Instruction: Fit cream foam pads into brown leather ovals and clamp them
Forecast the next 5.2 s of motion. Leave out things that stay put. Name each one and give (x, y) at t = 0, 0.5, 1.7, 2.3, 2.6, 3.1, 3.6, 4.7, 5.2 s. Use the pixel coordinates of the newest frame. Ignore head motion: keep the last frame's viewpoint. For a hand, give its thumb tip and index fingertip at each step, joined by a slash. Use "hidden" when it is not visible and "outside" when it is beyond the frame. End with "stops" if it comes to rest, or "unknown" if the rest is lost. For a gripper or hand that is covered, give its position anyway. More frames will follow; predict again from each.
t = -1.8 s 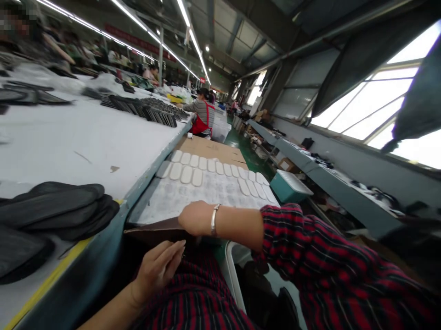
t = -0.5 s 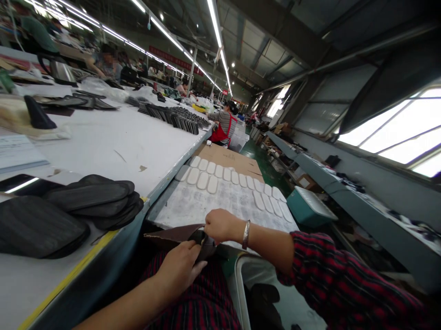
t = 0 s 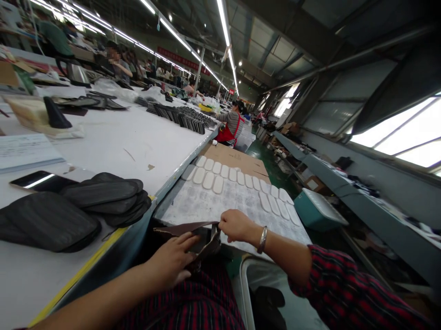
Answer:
brown leather sleeve: (189, 238) (193, 238) (199, 235) (203, 238) (202, 240) (203, 241) (206, 241) (202, 240) (199, 242)
left hand: (190, 271)/(196, 262) (167, 225)/(163, 216) (181, 235)/(182, 234) (181, 231)/(179, 231) (189, 221)/(187, 226) (184, 228)/(179, 233) (182, 228)/(175, 239) (177, 231)/(171, 240) unknown
right hand: (223, 224)/(224, 231) (228, 223)/(227, 229) (218, 232)/(220, 237) (231, 241)/(228, 240) (223, 228)/(221, 229) (227, 240)/(230, 243) (233, 241)/(235, 251) stops

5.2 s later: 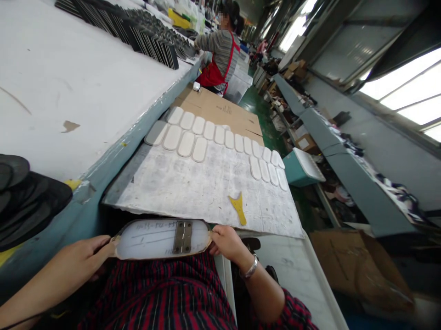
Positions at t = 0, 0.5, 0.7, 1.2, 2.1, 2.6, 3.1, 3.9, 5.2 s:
right hand: (212, 235)/(211, 244) (209, 233)/(209, 243) (208, 232)/(210, 244) (210, 234)/(212, 247) (207, 242)/(212, 248) (203, 251)/(208, 266) (204, 225)/(205, 226) (206, 239)/(209, 251) (209, 237)/(207, 245)

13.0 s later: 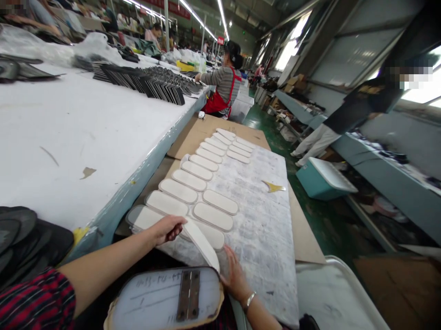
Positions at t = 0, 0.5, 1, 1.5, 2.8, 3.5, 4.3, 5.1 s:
brown leather sleeve: (167, 303) (167, 303) (167, 303) outside outside outside outside outside
cream oval foam pad: (202, 242) (191, 291) outside outside outside (166, 323) (172, 323) (163, 327)
left hand: (191, 223)/(180, 232) (165, 250)/(166, 257) (67, 302)/(108, 280) (124, 315)/(133, 286) outside outside/(203, 308) outside/(215, 309) outside/(217, 309)
right hand: (219, 274)/(224, 249) (241, 320)/(244, 238) outside/(200, 278) outside/(192, 278) outside/(189, 283) (233, 291)/(224, 253) (226, 280)/(226, 292) (216, 293)/(223, 294)

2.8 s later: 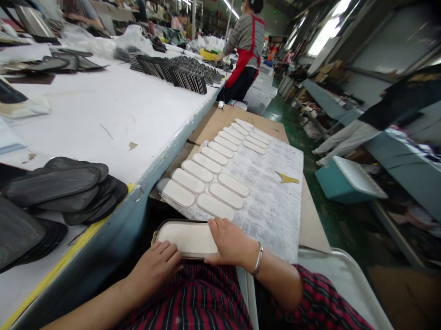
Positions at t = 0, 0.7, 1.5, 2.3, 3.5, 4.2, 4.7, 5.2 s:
brown leather sleeve: (187, 244) (186, 242) (186, 246) (185, 244) (189, 246) (192, 249) (194, 253) (200, 242)
cream oval foam pad: (188, 238) (189, 238) (190, 241) (189, 239) (191, 242) (193, 242) (193, 246) (201, 238)
left hand: (180, 261)/(177, 263) (202, 280)/(217, 247) (212, 271)/(225, 250) (217, 287)/(227, 249) (207, 229)/(215, 224) (180, 227)/(190, 217) (171, 231)/(178, 225) (183, 246)/(193, 234)
right hand: (207, 262)/(209, 227) (243, 229)/(237, 211) (235, 236)/(234, 244) (227, 240)/(232, 244) (215, 216)/(213, 225) (200, 221)/(191, 225) (176, 221)/(168, 224) unknown

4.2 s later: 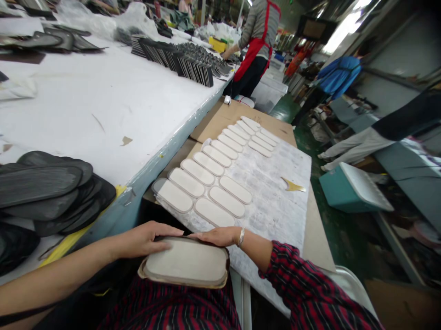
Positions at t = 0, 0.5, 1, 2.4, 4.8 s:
large white work board: (247, 192) (247, 192) (247, 192) (247, 192) (231, 199)
left hand: (172, 245)/(186, 231) (161, 250)/(170, 241) (173, 272)/(186, 257) (155, 290)/(158, 270) unknown
right hand: (196, 239)/(185, 239) (168, 238)/(160, 236) unknown

